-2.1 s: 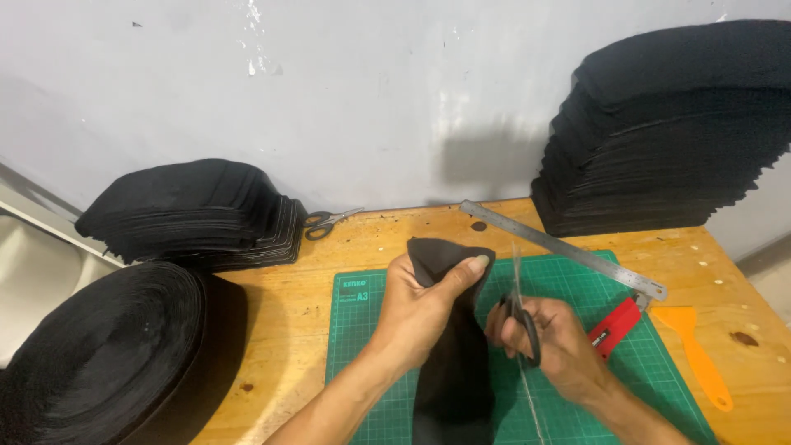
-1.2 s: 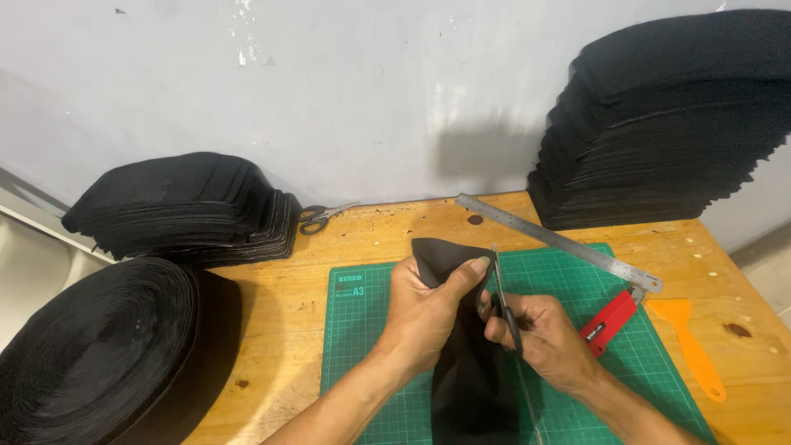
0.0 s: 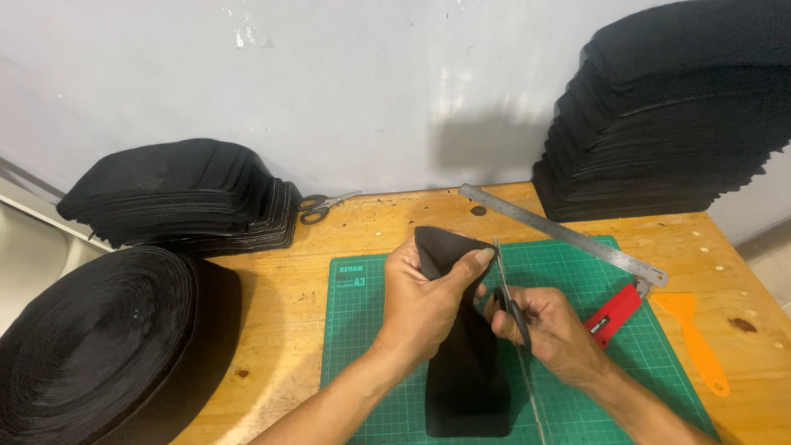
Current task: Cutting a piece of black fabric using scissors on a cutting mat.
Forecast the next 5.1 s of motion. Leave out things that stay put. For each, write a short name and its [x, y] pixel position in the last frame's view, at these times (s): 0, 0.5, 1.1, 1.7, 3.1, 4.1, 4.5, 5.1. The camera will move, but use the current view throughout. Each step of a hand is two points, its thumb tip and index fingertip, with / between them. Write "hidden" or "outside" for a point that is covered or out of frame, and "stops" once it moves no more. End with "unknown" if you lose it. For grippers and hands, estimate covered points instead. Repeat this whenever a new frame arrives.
black fabric strip: [466, 334] [456, 330] [437, 328] [435, 326] [419, 353] [428, 357] [425, 348] [426, 358]
black-handled scissors: [508, 299] [506, 298] [504, 300] [502, 300] [540, 285] [544, 280] [567, 264] [544, 279]
left hand: [487, 250]/[472, 255] [485, 249]/[467, 255] [479, 252]/[464, 257] [478, 252]/[458, 256] [490, 305]/[485, 296] [489, 291]/[486, 291] [483, 284]/[478, 283] [494, 293]/[495, 294]
right hand: [491, 318]/[502, 334] [488, 319]/[502, 336] [492, 325]/[501, 341] [486, 328]/[503, 341] [507, 307]/[528, 277] [514, 299]/[535, 269] [524, 281]/[545, 256] [513, 297]/[535, 270]

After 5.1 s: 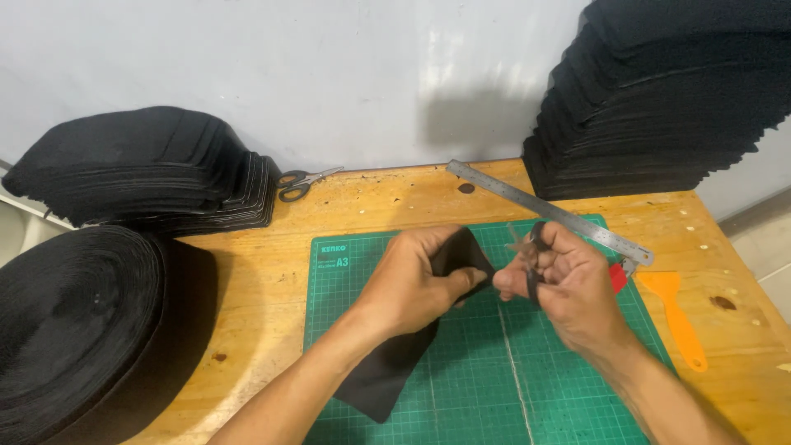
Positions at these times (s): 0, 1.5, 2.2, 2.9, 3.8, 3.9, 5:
black fabric strip: [408, 342] [425, 312] [413, 313] [406, 316] [408, 320] [408, 320] [475, 321]
black-handled scissors: [530, 260] [497, 289] [499, 284] [493, 285] [492, 287] [491, 287] [508, 275]
left hand: [479, 275]/[480, 276] [468, 237]/[441, 239] [466, 239]/[442, 237] [463, 243]/[441, 236] [465, 247]/[441, 241] [464, 246]/[441, 242] [484, 242]/[475, 229]
right hand: [498, 279]/[521, 251] [481, 314]/[491, 344] [482, 306]/[485, 322] [472, 315]/[496, 328] [474, 312]/[491, 324] [470, 314]/[491, 326] [481, 287]/[467, 284]

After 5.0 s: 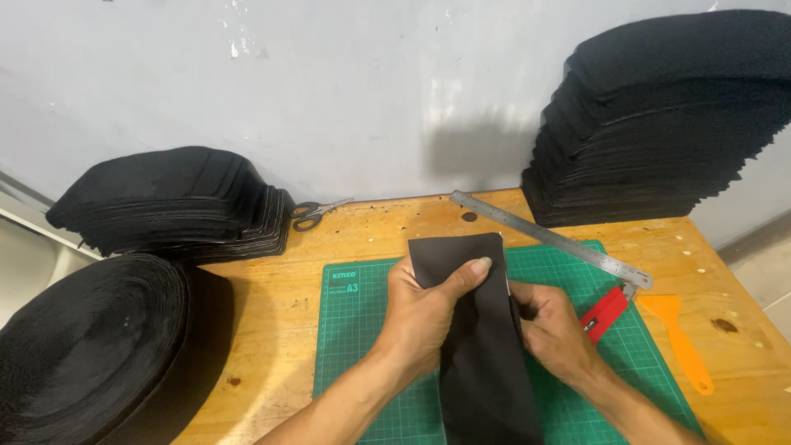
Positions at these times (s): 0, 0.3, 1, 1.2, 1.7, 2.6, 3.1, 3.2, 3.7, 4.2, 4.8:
black fabric strip: [480, 340] [480, 340] [482, 342] [485, 343] [479, 338] [456, 367] [470, 338] stops
black-handled scissors: [510, 297] [511, 295] [509, 292] [527, 269] [550, 273] [503, 307] [515, 271] [511, 279] [503, 288] [492, 295] [491, 295]
left hand: [485, 264]/[477, 253] [486, 264]/[479, 257] [487, 266]/[478, 259] [485, 264]/[478, 256] [486, 269]/[472, 258] [498, 333]/[494, 320] [482, 262]/[473, 252] [478, 255]/[471, 245] [470, 249]/[454, 251] stops
right hand: [485, 309]/[472, 306] [487, 302]/[469, 305] [485, 301]/[470, 306] [505, 291]/[527, 311] [506, 294]/[539, 307] [498, 374]/[491, 366] [512, 299]/[504, 298] [505, 305]/[501, 310] [503, 308]/[502, 322] [493, 312]/[467, 302] [487, 309]/[462, 306]

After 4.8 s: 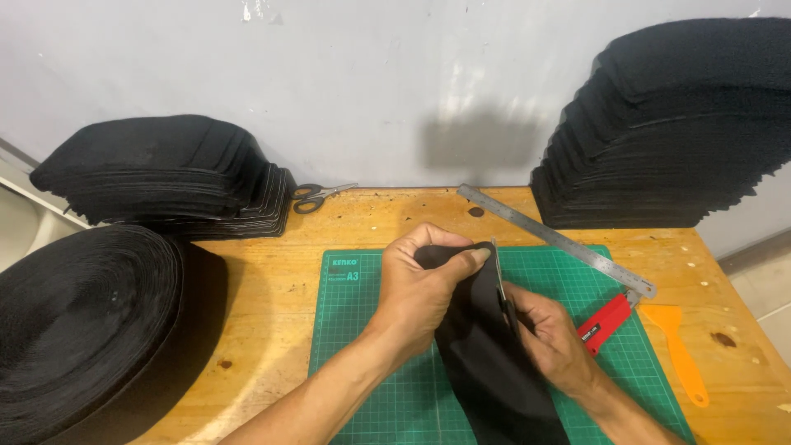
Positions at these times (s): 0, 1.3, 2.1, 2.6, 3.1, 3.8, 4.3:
black fabric strip: [482, 344] [461, 359] [428, 365] [421, 361] [415, 348] [412, 333] [408, 335]
black-handled scissors: [503, 297] [548, 268] [524, 284] [536, 288] [579, 261] [500, 308] [498, 308]
left hand: [486, 250]/[467, 252] [501, 297]/[479, 245] [485, 311]/[483, 262] [489, 311]/[501, 274] [473, 279]/[468, 250] [468, 262]/[468, 233] [466, 265]/[465, 235]
right hand: [499, 311]/[470, 306] [516, 296]/[546, 263] [500, 312]/[535, 279] [506, 312]/[525, 274] [545, 285]/[572, 260] [492, 331]/[489, 341] [488, 332]/[490, 341]

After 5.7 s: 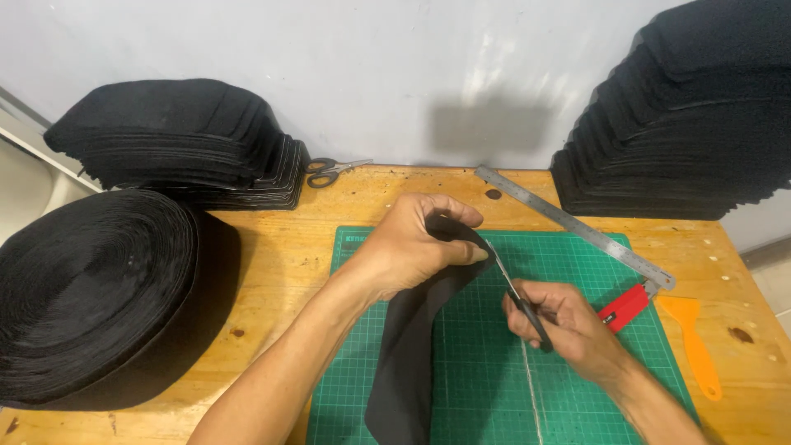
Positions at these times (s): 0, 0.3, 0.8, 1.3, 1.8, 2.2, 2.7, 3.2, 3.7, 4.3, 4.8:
black fabric strip: [410, 321] [410, 322] [442, 347] [446, 337] [454, 345] [470, 326] [490, 319] [501, 323] [443, 343] [449, 327] [467, 316]
black-handled scissors: [514, 294] [513, 295] [543, 267] [611, 238] [573, 255] [606, 239] [538, 273] [537, 282] [552, 272] [554, 266] [559, 266]
left hand: [479, 254]/[481, 223] [478, 253]/[477, 225] [505, 288]/[499, 259] [492, 277]/[489, 248] [509, 291]/[504, 262] [502, 245]/[490, 238] [505, 235]/[495, 224] [509, 240]/[500, 229] [517, 306]/[499, 254] [506, 279]/[495, 293] [511, 294]/[511, 286]
right hand: [507, 318]/[521, 331] [502, 320]/[524, 333] [515, 296]/[537, 260] [572, 262]/[598, 240] [540, 277]/[572, 255] [570, 263]/[591, 242] [522, 287]/[531, 308] [515, 288]/[509, 305] [523, 291]/[545, 261] [524, 289]/[550, 263] [524, 285]/[554, 263]

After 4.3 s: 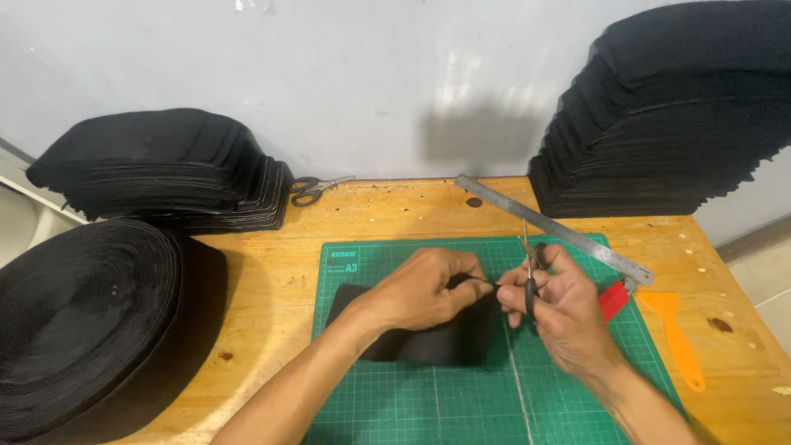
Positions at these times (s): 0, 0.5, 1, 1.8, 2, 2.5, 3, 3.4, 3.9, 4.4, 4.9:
black fabric strip: [433, 336] [449, 324] [441, 288] [447, 295] [448, 296] [465, 306] [475, 312] [479, 311] [471, 311] [461, 297] [461, 293]
black-handled scissors: [530, 269] [535, 269] [503, 291] [497, 300] [496, 298] [503, 302] [504, 303] [505, 302] [505, 304] [496, 299] [501, 311]
left hand: [483, 285]/[474, 300] [489, 300]/[490, 292] [467, 247]/[465, 260] [471, 250]/[473, 264] [471, 252]/[473, 264] [485, 258]/[480, 274] [492, 257]/[490, 274] [491, 257]/[495, 274] [488, 255]/[491, 272] [475, 254]/[480, 268] [472, 250]/[480, 263]
right hand: [503, 294]/[527, 267] [503, 290]/[530, 267] [489, 311]/[495, 320] [481, 317]/[490, 329] [479, 317]/[491, 329] [491, 316]/[499, 333] [492, 317]/[488, 329] [492, 315]/[484, 327] [492, 315]/[488, 333] [489, 312]/[494, 332] [489, 324]/[482, 332]

